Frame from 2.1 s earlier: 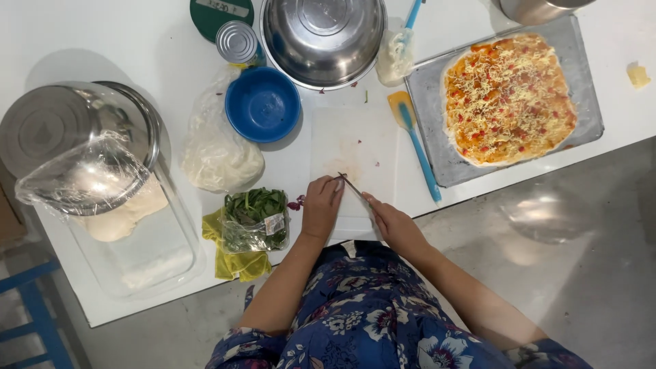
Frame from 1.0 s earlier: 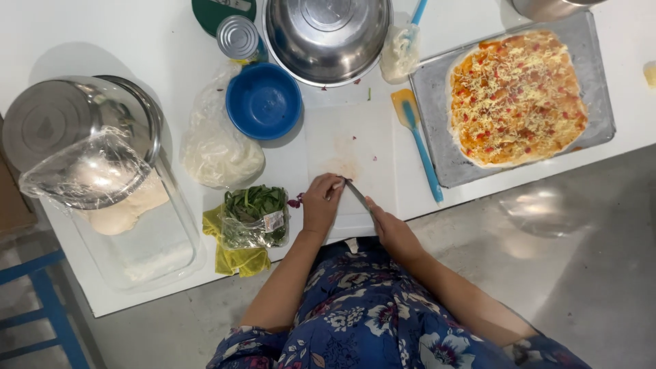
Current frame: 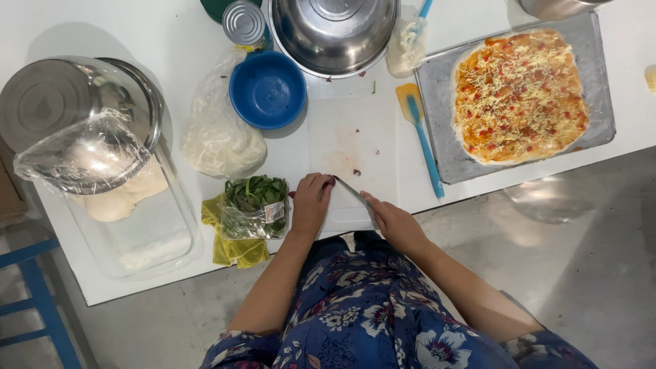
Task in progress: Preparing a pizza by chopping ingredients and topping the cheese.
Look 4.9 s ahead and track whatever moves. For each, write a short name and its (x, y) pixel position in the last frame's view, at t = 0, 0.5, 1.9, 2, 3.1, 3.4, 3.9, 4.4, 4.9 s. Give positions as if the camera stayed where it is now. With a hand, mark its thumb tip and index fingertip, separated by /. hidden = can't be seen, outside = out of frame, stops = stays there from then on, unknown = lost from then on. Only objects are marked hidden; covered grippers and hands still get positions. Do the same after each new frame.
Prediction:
green-handled knife: (360, 198) (353, 191) (359, 168) (361, 164) (323, 173) (321, 177) (320, 171) (337, 172) (336, 171)
left hand: (330, 188)/(328, 179) (327, 189)/(331, 181) (332, 175)/(321, 179) (329, 175)/(322, 178) (319, 175)/(318, 170) (315, 175)/(318, 169) (314, 176)/(313, 173) (318, 179)/(321, 169) (314, 179)/(320, 168)
right hand: (374, 213)/(363, 191) (371, 207)/(355, 186) (372, 189)/(365, 172) (373, 185)/(366, 166) (335, 188)/(328, 156) (332, 192)/(323, 159) (329, 189)/(321, 163) (344, 171)/(349, 194) (344, 172)/(328, 177)

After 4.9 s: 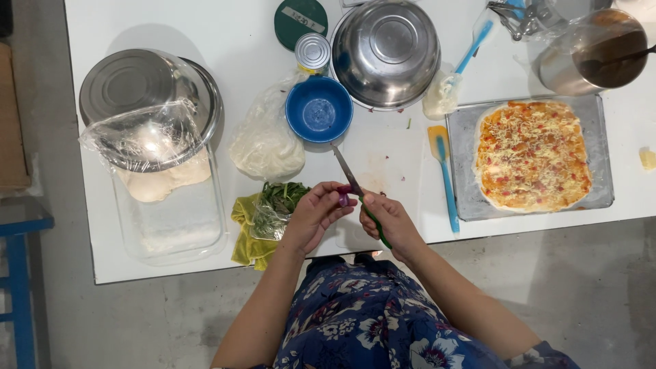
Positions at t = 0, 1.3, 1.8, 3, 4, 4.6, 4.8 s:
green-handled knife: (360, 193) (328, 188) (325, 197) (331, 198) (332, 200) (340, 201) (339, 199)
small red onion: (343, 198) (324, 189) (323, 193) (332, 196) (330, 199) (338, 207) (338, 204)
left hand: (337, 196)/(343, 187) (318, 192)/(324, 180) (325, 198)/(319, 181) (328, 201)/(331, 186) (325, 201)/(329, 187) (337, 202)/(343, 196) (338, 204)/(344, 196)
right hand: (368, 194)/(350, 196) (343, 202)/(347, 177) (331, 209)/(330, 182) (341, 211)/(337, 185) (339, 214)/(332, 191) (347, 214)/(341, 191) (348, 214)/(342, 195)

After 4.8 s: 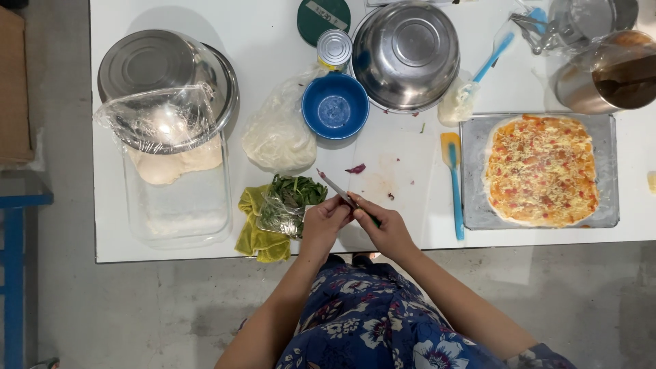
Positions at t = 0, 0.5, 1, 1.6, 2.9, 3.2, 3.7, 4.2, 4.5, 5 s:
green-handled knife: (348, 199) (362, 182) (351, 217) (354, 191) (344, 211) (341, 213) (344, 199) (357, 186) (343, 216) (338, 214)
left hand: (346, 203)/(352, 196) (346, 206)/(350, 194) (346, 221)/(347, 204) (348, 216)/(351, 201) (334, 205)/(344, 200) (334, 209)/(342, 204) (336, 209)/(346, 201) (338, 211)/(340, 199) stops
right hand: (356, 215)/(351, 195) (373, 197)/(363, 185) (361, 225)/(352, 191) (368, 207)/(353, 195) (351, 225)/(343, 197) (350, 226)/(339, 202) (357, 211)/(346, 198) (368, 197)/(360, 183) (350, 226)/(346, 191) (345, 225)/(336, 198)

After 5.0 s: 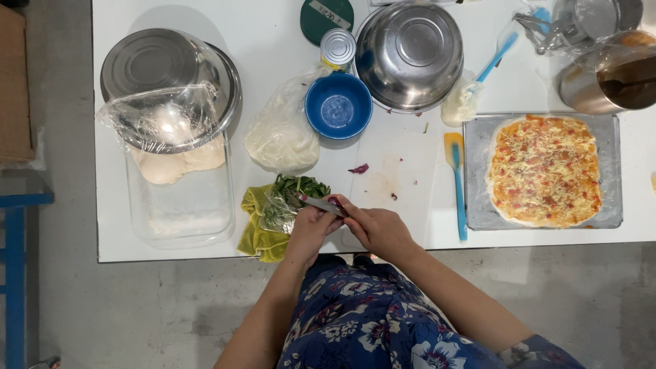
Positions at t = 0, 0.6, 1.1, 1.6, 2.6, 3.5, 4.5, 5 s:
green-handled knife: (339, 211) (351, 202) (354, 188) (353, 170) (418, 206) (370, 195) (357, 213) (423, 217)
small red onion: (335, 205) (336, 205) (328, 203) (317, 192) (335, 160) (344, 181) (345, 165) (395, 189)
left hand: (335, 207)/(341, 198) (334, 209)/(340, 195) (330, 205)/(336, 196) (320, 197)/(320, 188) (337, 157)/(341, 154) (343, 180)/(346, 175) (352, 166)/(346, 163) (395, 194)/(394, 185)
right hand: (346, 223)/(338, 196) (358, 202)/(356, 216) (360, 192)/(362, 213) (347, 182)/(344, 177) (414, 229)/(421, 208) (373, 218)/(374, 191) (378, 228)/(371, 197) (425, 238)/(426, 215)

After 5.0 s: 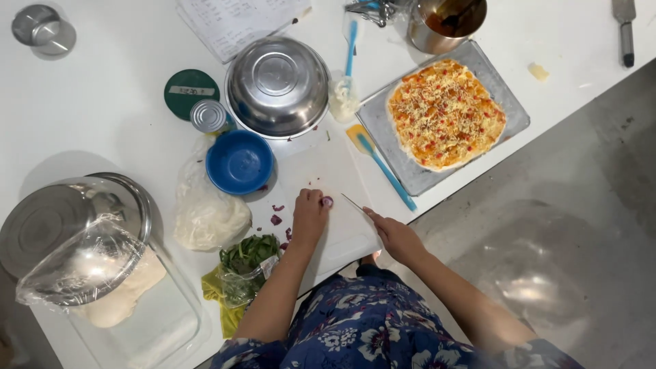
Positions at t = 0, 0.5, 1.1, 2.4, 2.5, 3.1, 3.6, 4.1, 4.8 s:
green-handled knife: (363, 210) (341, 214) (339, 214) (333, 211) (333, 211) (332, 213) (347, 209) (343, 209) (358, 206)
small red onion: (326, 202) (321, 205) (320, 204) (312, 205) (313, 205) (315, 205) (316, 202) (317, 201) (322, 193)
left hand: (329, 206)/(323, 200) (324, 205)/(323, 203) (321, 207)/(320, 204) (317, 208)/(314, 203) (317, 207)/(315, 203) (317, 211)/(316, 197) (317, 211)/(317, 192) (319, 213)/(320, 194) (321, 192)/(320, 190)
right hand: (375, 227)/(365, 206) (357, 233)/(341, 209) (355, 232)/(338, 210) (349, 229)/(334, 208) (348, 229)/(334, 209) (347, 226)/(333, 210) (362, 226)/(348, 206) (355, 224)/(343, 205) (371, 222)/(358, 203)

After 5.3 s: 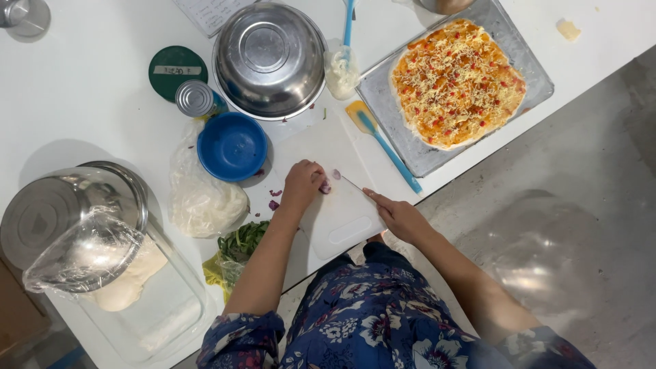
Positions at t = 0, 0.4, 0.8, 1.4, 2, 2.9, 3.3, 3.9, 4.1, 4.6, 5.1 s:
green-handled knife: (364, 191) (348, 193) (345, 194) (344, 193) (352, 200) (345, 196) stops
left hand: (321, 180)/(319, 177) (325, 195)/(324, 186) (335, 191)/(326, 180) (330, 187)/(327, 182) (330, 189)/(327, 183) (330, 191)/(327, 185) stops
right hand: (376, 208)/(364, 188) (361, 212)/(349, 190) (354, 213)/(346, 190) (358, 212)/(345, 188) (366, 221)/(354, 196) (360, 218)/(348, 194) (358, 216)/(345, 192) (363, 224)/(350, 199) (361, 221)/(350, 195) (350, 215)/(338, 189) (357, 219)/(344, 192)

